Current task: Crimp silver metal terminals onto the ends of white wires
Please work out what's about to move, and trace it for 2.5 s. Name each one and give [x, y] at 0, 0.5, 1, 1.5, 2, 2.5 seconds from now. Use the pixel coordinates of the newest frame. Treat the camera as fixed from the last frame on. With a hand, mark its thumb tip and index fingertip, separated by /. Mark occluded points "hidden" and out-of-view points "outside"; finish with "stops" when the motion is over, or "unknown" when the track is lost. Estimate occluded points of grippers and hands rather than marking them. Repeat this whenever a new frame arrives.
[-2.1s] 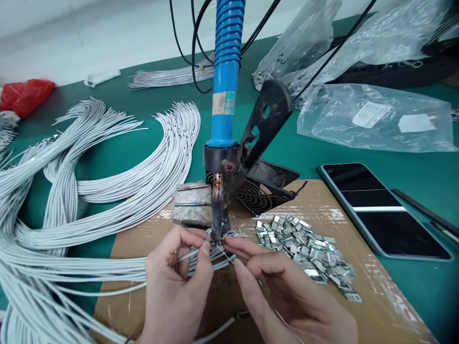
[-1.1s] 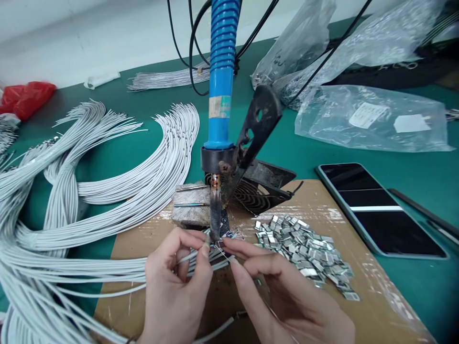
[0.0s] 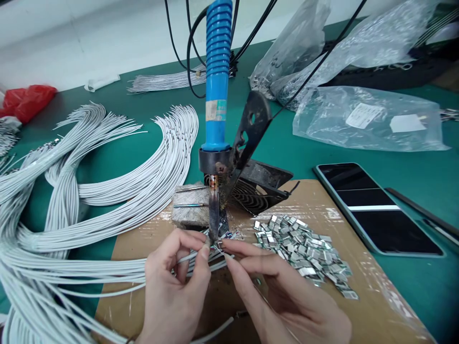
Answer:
white cable: [186, 258] [186, 257] [185, 258] [186, 264] [190, 290] [198, 325]
silver metal connector: [217, 246] [217, 246] [216, 247] [216, 250] [223, 279] [240, 315]
left hand: [207, 245]/[207, 260] [206, 246]/[207, 259] [204, 247]/[204, 261] [207, 252]/[205, 266] [203, 275]/[206, 292] [164, 297]/[166, 280]
right hand: [231, 259]/[233, 276] [229, 260]/[230, 275] [231, 262]/[229, 277] [237, 263]/[239, 277] [361, 290]/[300, 273] [320, 291]/[286, 301]

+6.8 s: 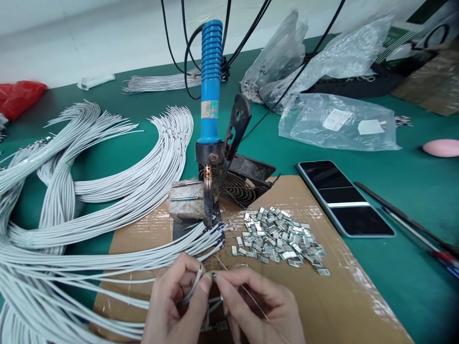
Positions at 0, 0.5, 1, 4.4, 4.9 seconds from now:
white cable: [191, 290] [183, 284] [187, 287] [185, 243] [184, 242]
silver metal connector: hidden hidden [216, 273] [210, 232] [210, 233]
left hand: [217, 268]/[203, 290] [218, 261]/[203, 278] [204, 268]/[201, 282] [204, 234]/[203, 243] [200, 230]/[202, 239]

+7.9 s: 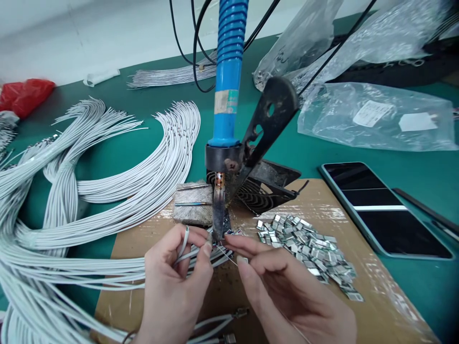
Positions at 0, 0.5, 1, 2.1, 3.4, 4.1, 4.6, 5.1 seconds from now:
thin silver solder wire: [232, 261] [231, 259] [231, 258] [229, 256] [229, 259] outside [304, 343] [272, 328]
white cable: [188, 255] [188, 256] [188, 256] [189, 256] [188, 261] [205, 332] hidden hidden
silver metal connector: [219, 247] [220, 247] [220, 246] [220, 245] [218, 248] [243, 313] [242, 309] hidden
white cable: hidden hidden hidden hidden hidden hidden [209, 298] [193, 304]
silver metal connector: hidden hidden hidden hidden hidden [257, 282] [239, 286] [216, 291]
left hand: [212, 244]/[210, 254] [209, 245]/[210, 255] [210, 246]/[211, 254] [210, 246]/[211, 255] [211, 252]/[211, 260] [234, 322]/[229, 342] [222, 302]/[217, 304] [214, 285]/[212, 305]
right hand: [239, 259]/[242, 282] [237, 258]/[242, 282] [236, 257]/[241, 282] [235, 259]/[237, 278] [240, 261]/[242, 280] [264, 289]/[257, 281] unknown

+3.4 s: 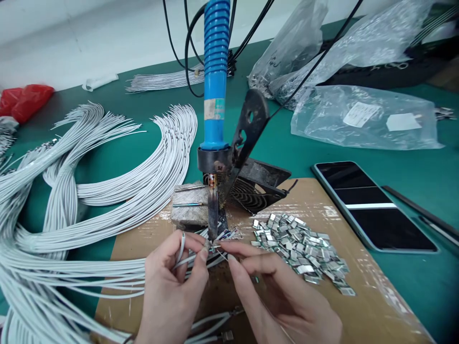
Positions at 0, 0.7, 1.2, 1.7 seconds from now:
thin silver solder wire: [225, 257] outside [296, 337] [265, 321]
white cable: [186, 260] [203, 329] hidden hidden
silver metal connector: [214, 247] [239, 310] [238, 306] hidden
white cable: hidden hidden [207, 295] [191, 302]
silver metal connector: hidden [253, 280] [236, 284] [212, 288]
left hand: [207, 251]/[207, 259] [231, 319]/[226, 339] [218, 299]/[214, 302] [211, 282]/[209, 303]
right hand: [235, 259]/[237, 278] [260, 286]/[254, 279] unknown

